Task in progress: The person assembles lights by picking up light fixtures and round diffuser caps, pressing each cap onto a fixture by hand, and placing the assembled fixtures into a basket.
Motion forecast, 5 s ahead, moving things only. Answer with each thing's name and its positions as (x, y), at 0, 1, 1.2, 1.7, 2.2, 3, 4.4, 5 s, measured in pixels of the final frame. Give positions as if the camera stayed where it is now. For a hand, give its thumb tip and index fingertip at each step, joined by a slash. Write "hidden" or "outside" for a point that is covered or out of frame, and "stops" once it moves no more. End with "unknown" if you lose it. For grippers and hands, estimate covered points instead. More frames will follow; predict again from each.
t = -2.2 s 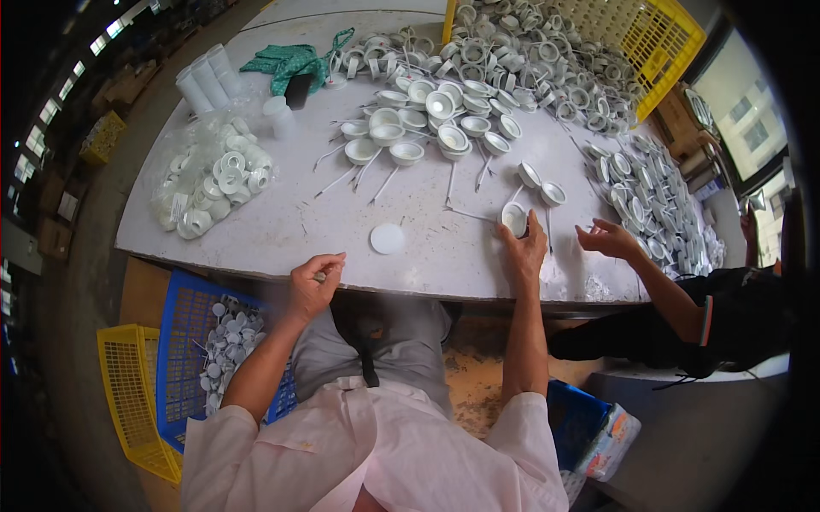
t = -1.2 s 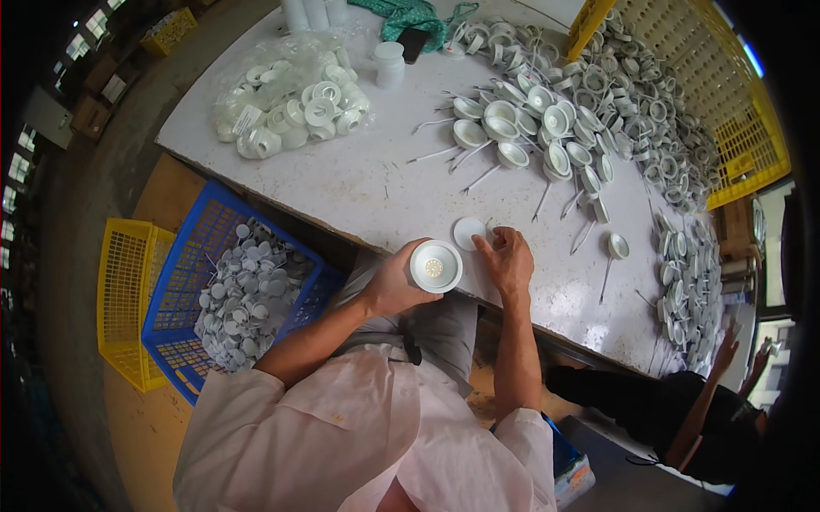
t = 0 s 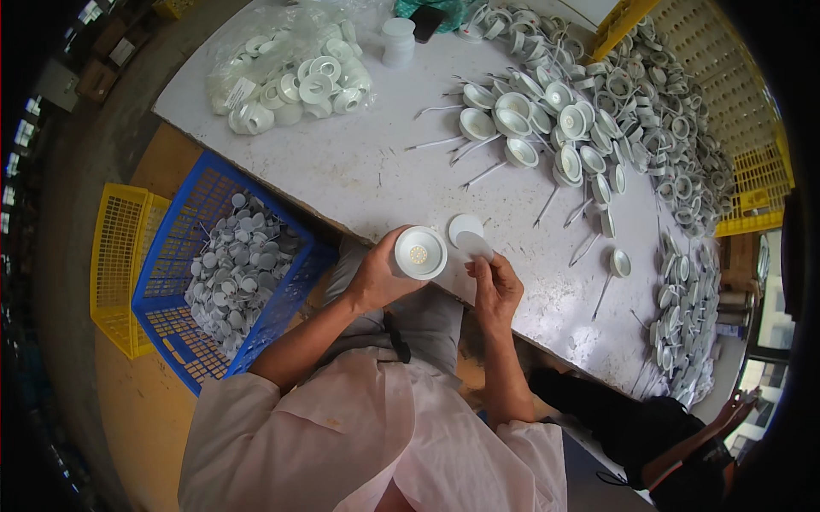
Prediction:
white light fixture with wire: (420, 253) (416, 270) (417, 274) (393, 263) (236, 253) hidden hidden hidden
white light fixture with wire: (620, 262) (620, 262) (620, 262) (620, 262) (620, 265) (566, 296) (400, 256) (426, 255)
round white diffuser cap: (474, 247) (415, 272) (416, 276) (395, 265) (236, 253) hidden hidden hidden
round white diffuser cap: (464, 228) (464, 228) (464, 228) (464, 228) (464, 228) (464, 228) (469, 230) (480, 256)
left hand: (425, 278)/(416, 231) (413, 272)/(415, 241) (413, 274)/(416, 245) (388, 266)/(389, 237) (235, 252)/(227, 245) (351, 296)/(357, 290) (410, 283)/(398, 240) (423, 278)/(420, 227)
right hand: (476, 265)/(477, 253) (426, 303)/(420, 280) (425, 305)/(420, 283) (417, 305)/(415, 281) (597, 293)/(606, 292) (539, 341)/(541, 343) (476, 236)/(493, 228) (492, 257)/(488, 256)

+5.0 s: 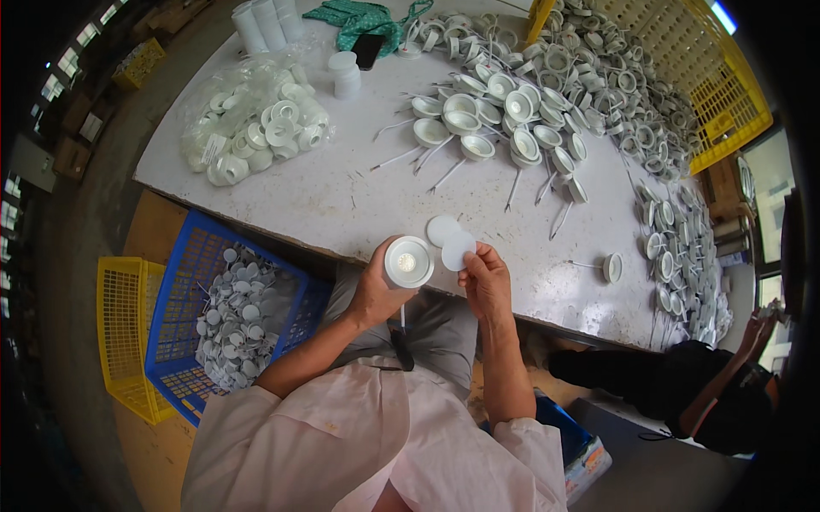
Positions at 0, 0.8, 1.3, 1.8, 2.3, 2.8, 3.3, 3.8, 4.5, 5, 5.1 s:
white light fixture with wire: (409, 261) (416, 274) (364, 267) (204, 308) hidden hidden hidden hidden hidden hidden hidden
white light fixture with wire: (612, 268) (612, 268) (612, 268) (606, 269) (510, 267) (377, 294) (389, 293) (393, 286) (403, 274) stops
round white diffuser cap: (459, 251) (415, 273) (359, 267) (203, 307) hidden hidden hidden hidden hidden hidden hidden
round white diffuser cap: (443, 229) (443, 229) (443, 229) (443, 229) (443, 229) (443, 229) (450, 230) (463, 231) (427, 269) (408, 273) (407, 275)
left hand: (412, 284)/(398, 238) (413, 278)/(410, 250) (359, 273)/(352, 245) (210, 307)/(196, 305) (356, 311)/(355, 284) (386, 322)/(378, 274) (396, 321)/(388, 272) (398, 314)/(389, 265) (411, 301)/(400, 250) (408, 282)/(399, 250) (407, 282)/(400, 250)
right hand: (470, 250)/(467, 250) (416, 275)/(430, 263) (464, 270)/(482, 256) (593, 271)/(619, 271) (496, 281)/(531, 251) (421, 307)/(424, 261) (457, 232)/(472, 227) (472, 231)/(466, 241) (435, 268)/(436, 270) (416, 274)/(431, 275) (415, 274)/(430, 277)

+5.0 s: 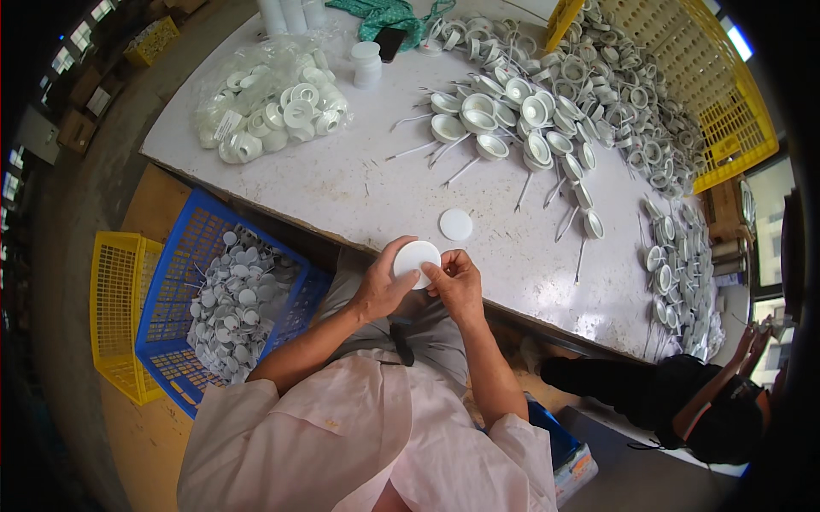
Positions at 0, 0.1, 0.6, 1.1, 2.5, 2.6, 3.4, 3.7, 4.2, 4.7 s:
white light fixture with wire: (416, 264) (415, 265) (417, 267) (259, 268) hidden hidden hidden hidden hidden hidden
white light fixture with wire: (594, 225) (594, 225) (594, 225) (596, 226) (399, 271) (401, 271) (407, 257) (418, 261) (421, 268) (418, 273)
round white diffuser cap: (416, 264) (415, 265) (415, 268) (258, 268) hidden hidden hidden hidden hidden hidden
round white diffuser cap: (455, 224) (455, 224) (455, 224) (455, 224) (455, 224) (458, 224) (456, 241) (424, 263) (417, 267) (416, 271)
left hand: (416, 272)/(410, 240) (415, 272)/(410, 240) (413, 275)/(411, 245) (246, 264)/(250, 259) (408, 293)/(391, 255) (409, 295)/(392, 255) (416, 283)/(401, 236) (418, 287)/(409, 237) (417, 277)/(412, 245) (411, 269)/(413, 248)
right hand: (425, 264)/(439, 267) (424, 265)/(438, 269) (424, 268)/(435, 274) (580, 258)/(586, 260) (461, 240)/(476, 227) (462, 234)/(477, 222) (469, 243)/(460, 244) (439, 262)/(437, 262) (430, 268)/(438, 268) (430, 271)/(437, 270)

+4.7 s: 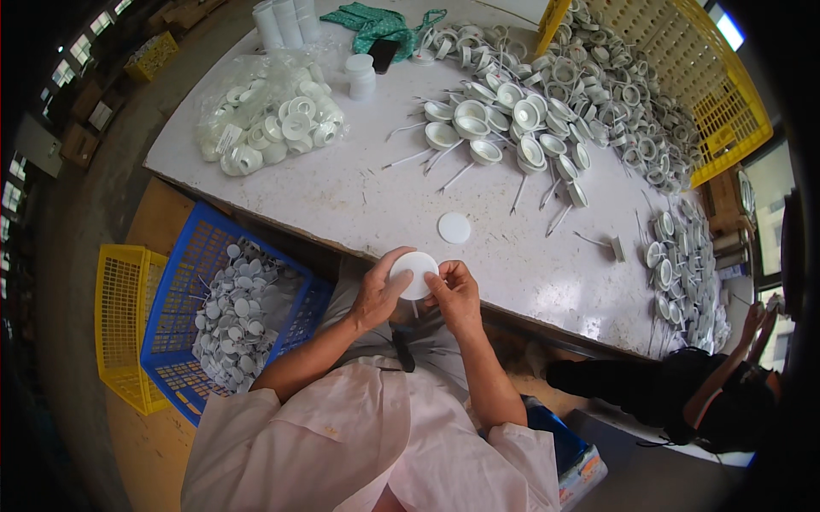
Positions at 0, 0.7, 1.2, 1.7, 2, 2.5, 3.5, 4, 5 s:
white light fixture with wire: (414, 275) (350, 268) (212, 293) hidden hidden hidden hidden hidden hidden
white light fixture with wire: (616, 248) (616, 248) (613, 267) (533, 257) (489, 262) (444, 275) (392, 259) (398, 261) (408, 267)
round white diffuser cap: (414, 275) (350, 269) (212, 293) hidden hidden hidden hidden hidden hidden
round white diffuser cap: (454, 228) (454, 228) (454, 228) (454, 228) (454, 228) (454, 228) (459, 227) (466, 226) (409, 267)
left hand: (409, 273)/(410, 253) (334, 257)/(344, 247) (211, 291)/(205, 291) (359, 291)/(364, 283) (451, 289)/(443, 264) (450, 303)/(439, 265) (414, 281)/(396, 239) (413, 285)/(398, 242) (411, 274)/(404, 245)
right hand: (427, 275)/(435, 274) (490, 255)/(493, 249) (582, 259)/(581, 253) (483, 304)/(485, 291) (453, 323)/(451, 312) (411, 345)/(404, 334) (462, 234)/(478, 221) (478, 229)/(477, 226) (422, 266)/(426, 260)

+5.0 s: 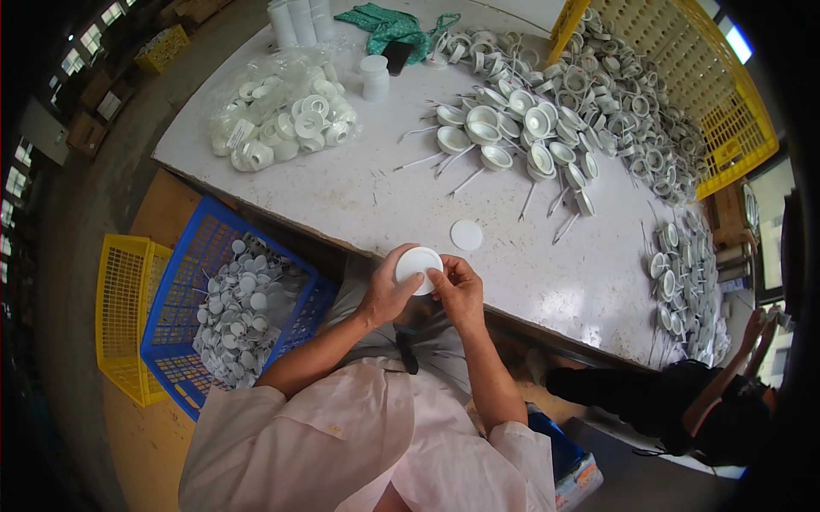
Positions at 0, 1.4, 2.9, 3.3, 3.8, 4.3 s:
white light fixture with wire: (418, 270) (220, 299) hidden hidden hidden hidden
white light fixture with wire: hidden hidden (536, 297) (515, 291) (422, 273) (413, 274)
round white diffuser cap: (418, 270) (219, 299) hidden hidden hidden hidden
left hand: (419, 277)/(413, 248) (229, 297)/(213, 300) (502, 298)/(508, 271) (506, 311)/(519, 269) (434, 296)/(420, 261) (427, 295)/(406, 257)
right hand: (430, 270)/(433, 264) (545, 250)/(553, 245) (487, 315)/(488, 308) (467, 326)/(468, 320) (487, 267)/(497, 255) (471, 237)/(486, 230)

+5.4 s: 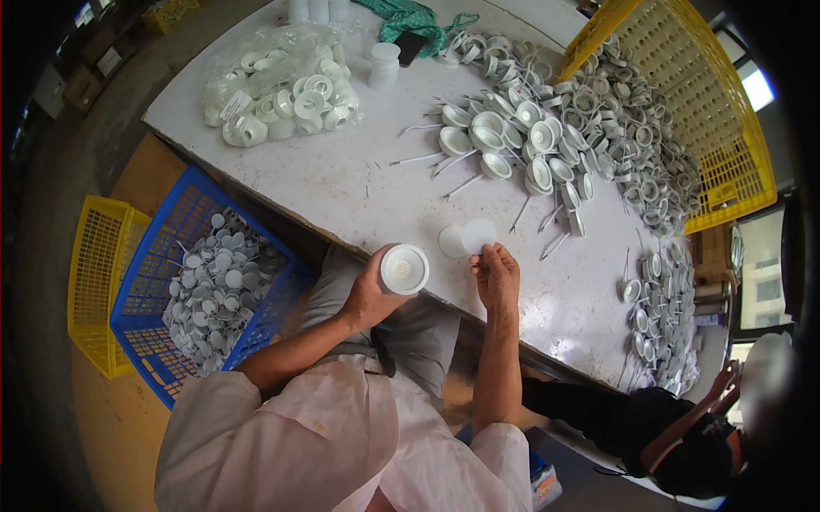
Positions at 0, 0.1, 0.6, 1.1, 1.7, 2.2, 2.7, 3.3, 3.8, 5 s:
white light fixture with wire: (404, 269) (408, 266) (419, 272) (416, 274) (410, 280) (275, 256) hidden hidden hidden hidden
white light fixture with wire: (632, 291) (632, 291) (632, 291) (632, 291) (632, 291) (632, 291) (584, 279) (487, 283) (367, 268) (400, 269)
round white diffuser cap: (479, 236) (476, 246) (424, 273) (417, 274) (411, 280) (275, 256) hidden hidden hidden hidden
round white diffuser cap: (454, 241) (454, 241) (454, 241) (454, 241) (454, 241) (454, 241) (454, 241) (454, 241) (454, 241) (421, 271)
left hand: (413, 293)/(397, 247) (417, 292)/(402, 243) (425, 287)/(415, 248) (418, 280)/(412, 249) (413, 284)/(410, 257) (267, 244)/(270, 236) (170, 269)/(168, 264) (414, 326)/(417, 292) (385, 294)/(371, 257) (413, 300)/(399, 244)
right hand: (488, 245)/(481, 247) (482, 253)/(476, 253) (432, 276)/(437, 270) (426, 276)/(434, 274) (419, 280)/(429, 287) (554, 297)/(563, 298) (576, 312)/(579, 314) (480, 330)/(478, 327) (452, 263)/(465, 251) (434, 272)/(433, 273)

